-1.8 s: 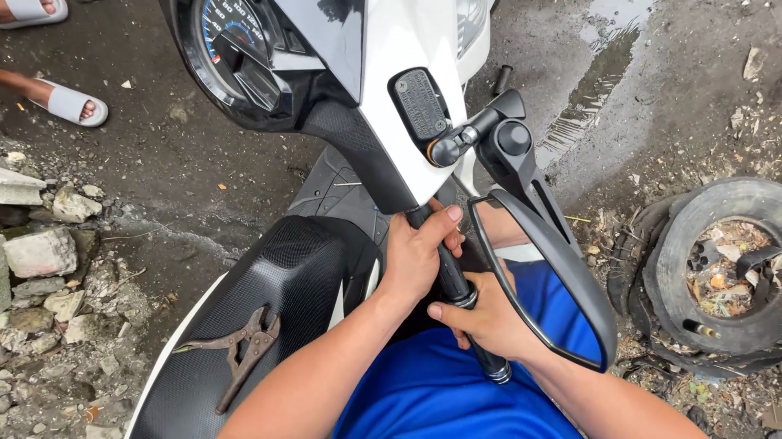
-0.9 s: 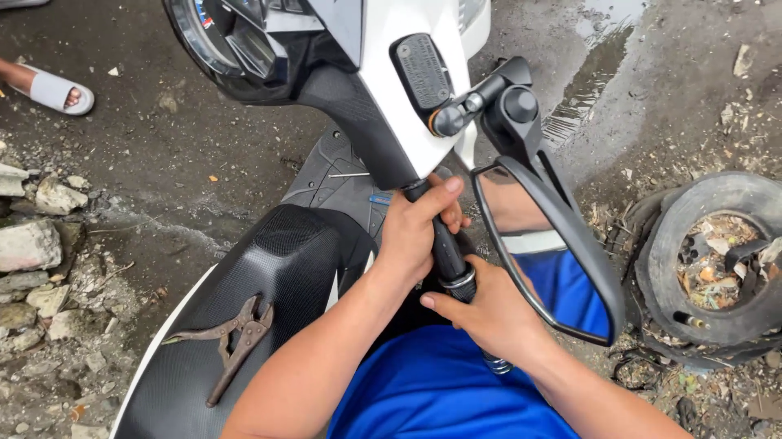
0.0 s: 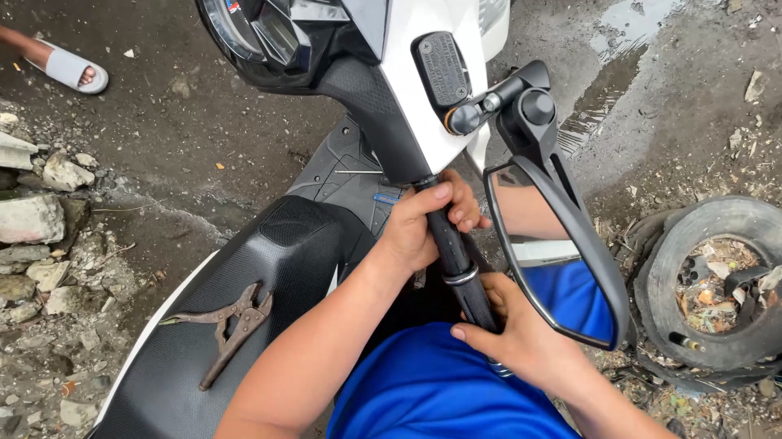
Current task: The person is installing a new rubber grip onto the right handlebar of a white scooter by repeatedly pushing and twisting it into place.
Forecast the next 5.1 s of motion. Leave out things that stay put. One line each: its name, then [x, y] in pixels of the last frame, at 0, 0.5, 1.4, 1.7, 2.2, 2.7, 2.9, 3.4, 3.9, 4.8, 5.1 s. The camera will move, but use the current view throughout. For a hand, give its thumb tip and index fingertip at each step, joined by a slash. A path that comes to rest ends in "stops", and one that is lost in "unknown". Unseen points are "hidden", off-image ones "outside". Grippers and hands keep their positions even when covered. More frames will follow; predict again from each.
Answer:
black rubber grip with chrome ends: [481, 320] [481, 323] [490, 307] [484, 307] [486, 292] [471, 284] [479, 295] [487, 292] [472, 289] [477, 291] [481, 298]
left hand: [455, 196]/[457, 205] [465, 182]/[454, 190] [470, 182]/[455, 195] [457, 178]/[446, 199] [473, 183]/[450, 203] [472, 182]/[447, 204] [471, 183]/[450, 205] [476, 182]/[457, 205] [467, 187]/[448, 208] [437, 194]/[471, 188] [466, 285]/[496, 260]
right hand: [452, 330]/[464, 291] [442, 303]/[462, 313] [459, 288]/[456, 289] [435, 287]/[459, 281] [465, 272]/[457, 278] [435, 285]/[455, 265] [434, 283]/[456, 288] [462, 291]/[447, 274] [448, 312]/[468, 298] [473, 326]/[490, 275] [461, 345]/[482, 321]

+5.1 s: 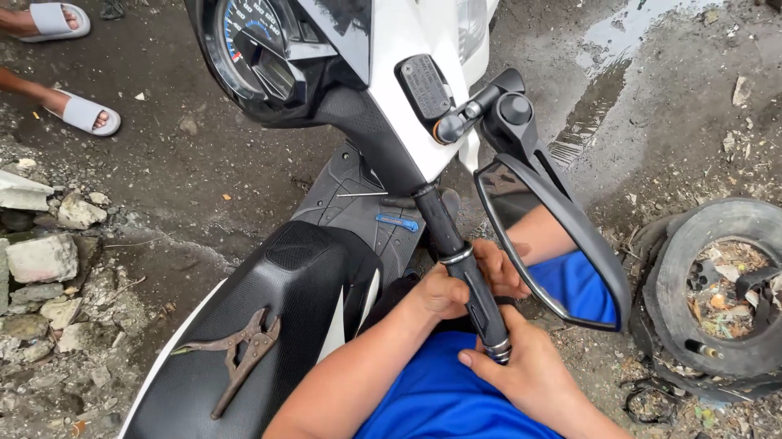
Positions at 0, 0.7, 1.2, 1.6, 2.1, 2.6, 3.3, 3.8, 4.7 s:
black rubber grip with chrome ends: [480, 305] [481, 294] [502, 263] [556, 203] [614, 79] [626, 4] outside outside outside
white and black scooter handlebar assembly: [357, 95] [356, 93] [347, 68] [335, 33] [317, 22] outside outside outside outside
left hand: [463, 292]/[491, 267] [490, 260]/[471, 269] [507, 218]/[488, 232] [539, 135]/[524, 157] [577, 13]/[576, 46] outside outside outside outside
right hand: [465, 353]/[485, 329] [467, 330]/[490, 335] [492, 305]/[517, 304] [557, 238]/[576, 208] [630, 112]/[642, 56] [637, 41]/outside outside outside outside

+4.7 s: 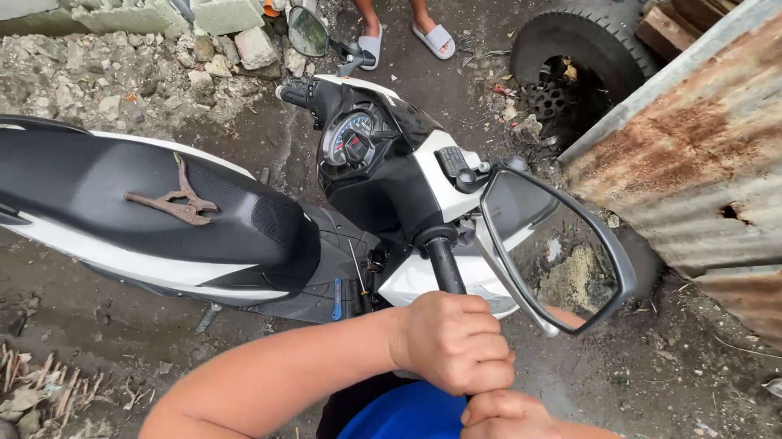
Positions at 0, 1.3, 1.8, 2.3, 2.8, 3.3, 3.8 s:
black rubber grip with chrome ends: [470, 360] [468, 343] [469, 355] [468, 337] [463, 343] [457, 341] [467, 339]
left hand: [514, 358]/[480, 366] [505, 350]/[483, 348] [471, 371]/[474, 357] [511, 325]/[489, 337] [474, 351]/[475, 344] [509, 339]/[485, 335] [502, 321]/[474, 337]
right hand: outside/[464, 438] [476, 409]/[478, 406] outside [461, 413]/[458, 416] unknown

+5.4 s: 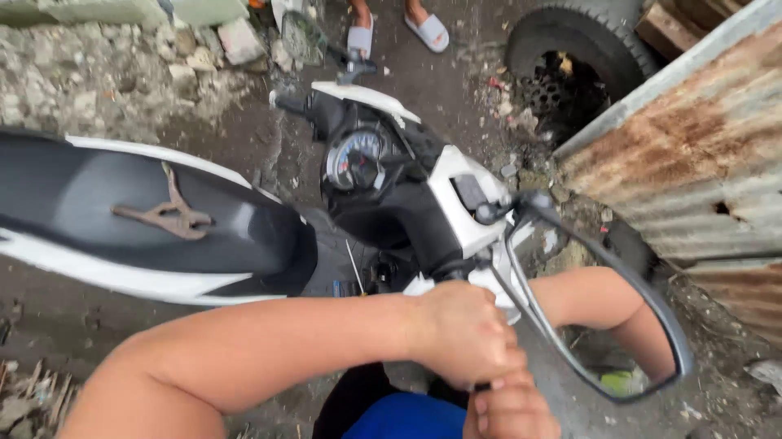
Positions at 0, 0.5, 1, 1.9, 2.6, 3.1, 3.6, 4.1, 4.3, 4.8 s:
black rubber grip with chrome ends: [472, 351] [473, 352] [473, 356] [483, 356] [480, 347] [493, 341] [485, 364] [478, 355] [483, 345] [481, 364]
left hand: [501, 366]/[497, 363] [422, 296]/[429, 295] [433, 289]/[435, 293] [404, 373]/[400, 355] [518, 345]/[512, 349] [502, 350]/[502, 342] [499, 375]/[510, 361] [522, 360]/[504, 364] [524, 347]/[498, 360] [474, 381]/[455, 368]
right hand: [487, 398]/[493, 433] outside outside outside outside/[484, 434] outside/[493, 429] outside [482, 432]/[479, 427] [487, 399]/[492, 430] outside

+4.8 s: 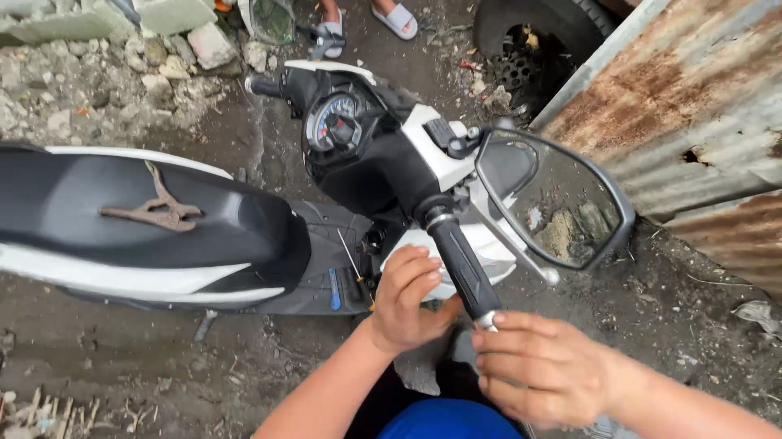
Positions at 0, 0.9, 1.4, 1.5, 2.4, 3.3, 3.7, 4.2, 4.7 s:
left hand: [462, 294]/[441, 276] [487, 279]/[470, 283] [458, 298]/[455, 276] [461, 288]/[471, 273] [516, 258]/[493, 262] [497, 356]/[471, 324] [498, 351]/[472, 327] [478, 355]/[456, 323] [494, 272]/[488, 274]
right hand: [489, 394]/[483, 384] [472, 349]/[468, 363] [491, 386]/[525, 306] [477, 380]/[509, 313] [514, 303]/[487, 345] [523, 332]/[511, 314] [518, 343]/[519, 322] [514, 349]/[517, 326] [430, 350]/[468, 353]

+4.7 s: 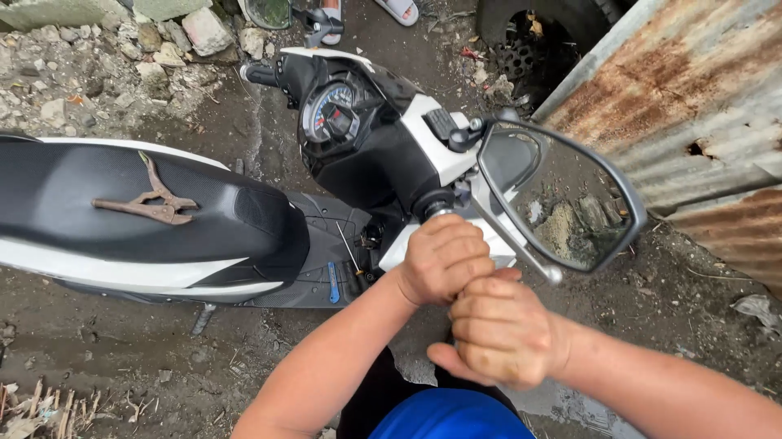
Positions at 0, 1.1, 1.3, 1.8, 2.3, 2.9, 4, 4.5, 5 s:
left hand: [495, 263]/[488, 264] [407, 280]/[442, 278] [437, 242]/[475, 235] [480, 224]/[460, 243] [426, 265]/[456, 244] [498, 262]/[481, 259] [475, 284]/[483, 261] [494, 268]/[489, 271] [483, 281]/[480, 273]
right hand: [428, 341]/[467, 345] [496, 327]/[484, 313] [452, 308]/[461, 304] [449, 308]/[473, 325] [467, 301]/[447, 275] [450, 375]/[475, 358] [501, 373]/[513, 337] [443, 364]/[491, 355] [463, 307]/[479, 336]

